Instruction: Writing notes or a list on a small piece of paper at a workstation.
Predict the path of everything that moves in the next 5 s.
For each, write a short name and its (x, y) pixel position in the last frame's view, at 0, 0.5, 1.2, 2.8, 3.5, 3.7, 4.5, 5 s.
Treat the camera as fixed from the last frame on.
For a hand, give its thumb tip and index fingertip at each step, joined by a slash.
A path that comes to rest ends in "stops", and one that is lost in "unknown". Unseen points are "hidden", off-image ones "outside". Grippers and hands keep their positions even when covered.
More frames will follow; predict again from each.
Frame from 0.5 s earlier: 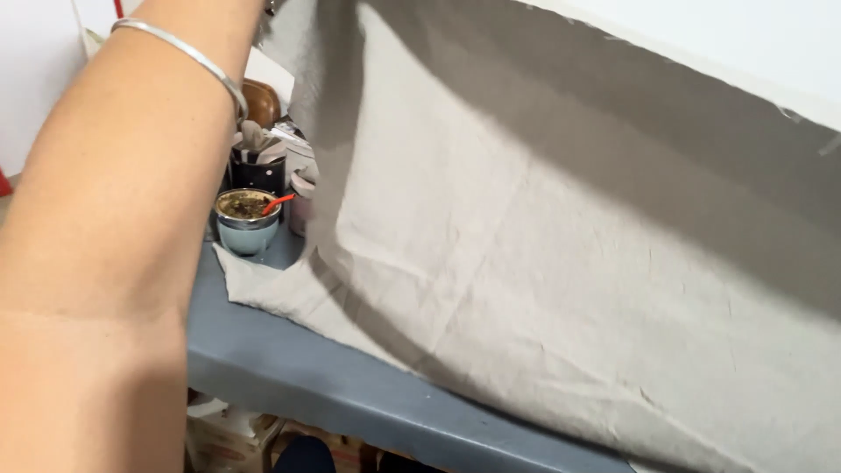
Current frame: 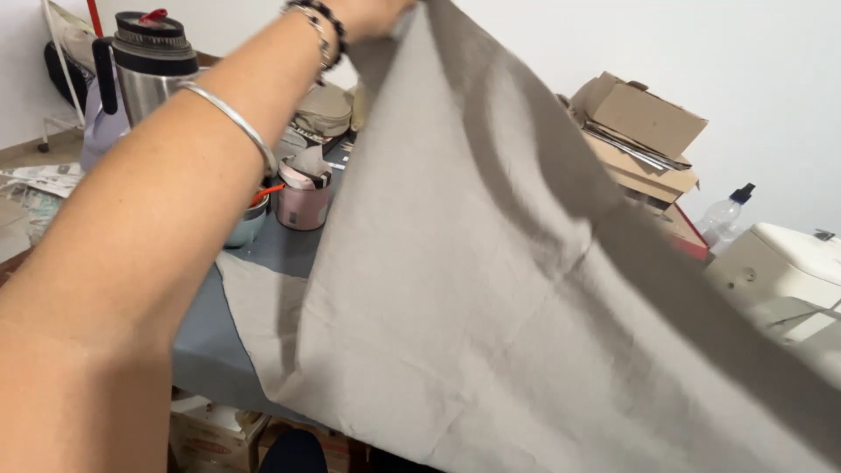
grey fabric piece: hidden (534, 422) (403, 334) outside outside outside outside outside

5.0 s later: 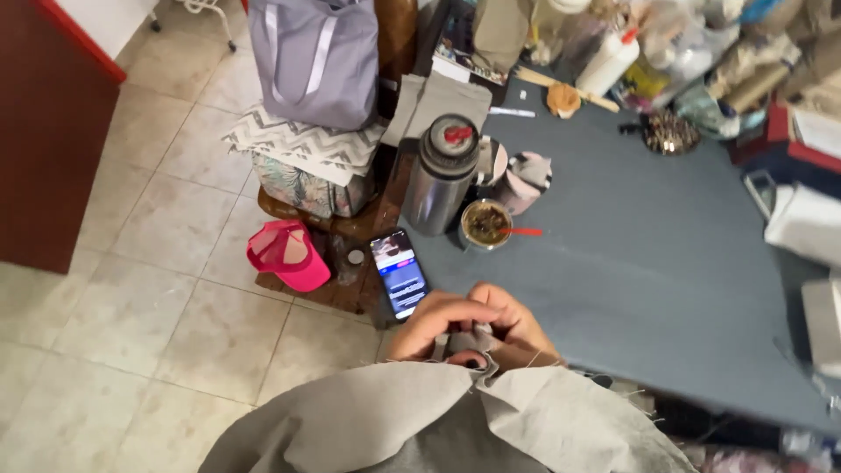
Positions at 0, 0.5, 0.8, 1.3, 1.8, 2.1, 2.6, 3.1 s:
grey fabric piece: (453, 423) outside outside outside outside outside outside outside
left hand: (480, 358)/(492, 328) (464, 421)/(478, 413) (345, 281)/(359, 270) (276, 425)/(271, 400) outside/(180, 466) (360, 356)/(355, 346) outside outside
right hand: (474, 340)/(482, 327) outside outside outside outside outside outside outside

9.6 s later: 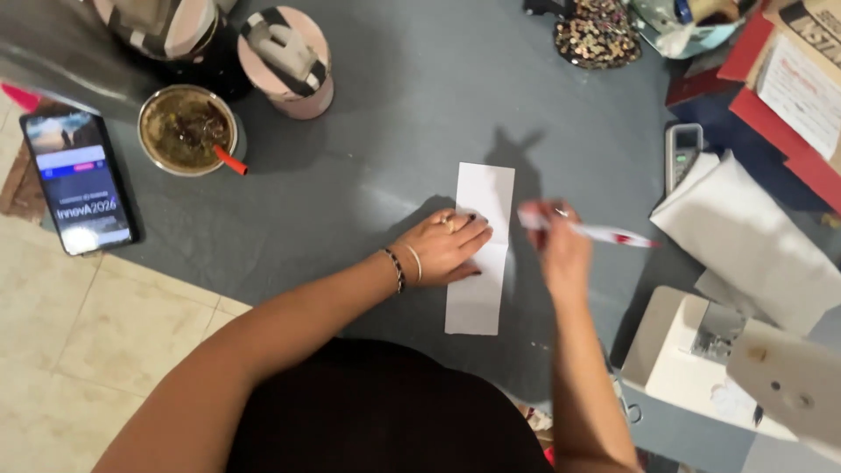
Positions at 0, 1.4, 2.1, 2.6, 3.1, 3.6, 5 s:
white pen with red trim: (589, 231) (524, 175) (524, 172) (527, 173) (536, 174) (537, 176) (523, 185)
left hand: (481, 267)/(490, 230) (479, 251)/(487, 211) stops
right hand: (553, 211)/(528, 210) (477, 165)/(483, 163) (480, 166)/(483, 165) (486, 165)/(486, 162) (492, 165)/(495, 165) (495, 164)/(497, 165) (478, 172)/(483, 169)

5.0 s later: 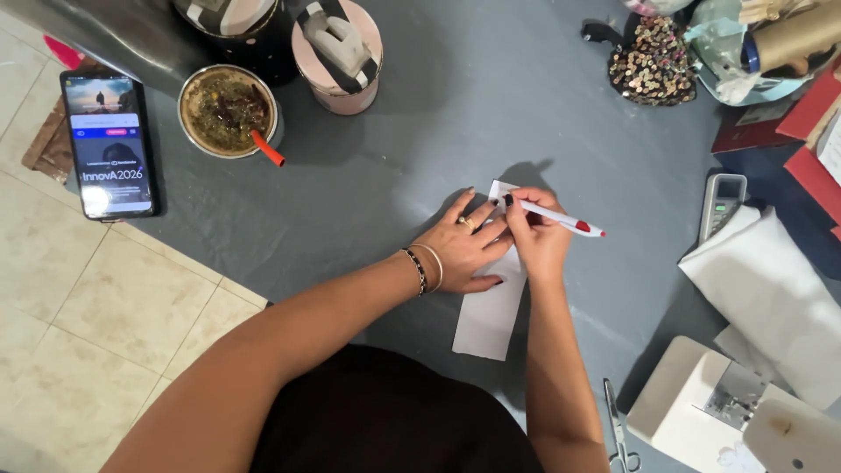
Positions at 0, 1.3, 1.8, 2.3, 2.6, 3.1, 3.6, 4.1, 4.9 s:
white pen with red trim: (556, 217) (555, 210) (555, 219) (558, 217) (557, 220) (566, 220) (568, 218) (571, 219) (577, 221)
right hand: (511, 197)/(516, 194) (514, 197)/(518, 195) (513, 198)/(516, 198) (518, 197)/(520, 197) (520, 198)/(522, 198) (526, 198)/(527, 200) (530, 200)/(532, 199) (535, 199)/(535, 200) (543, 199)/(542, 200)

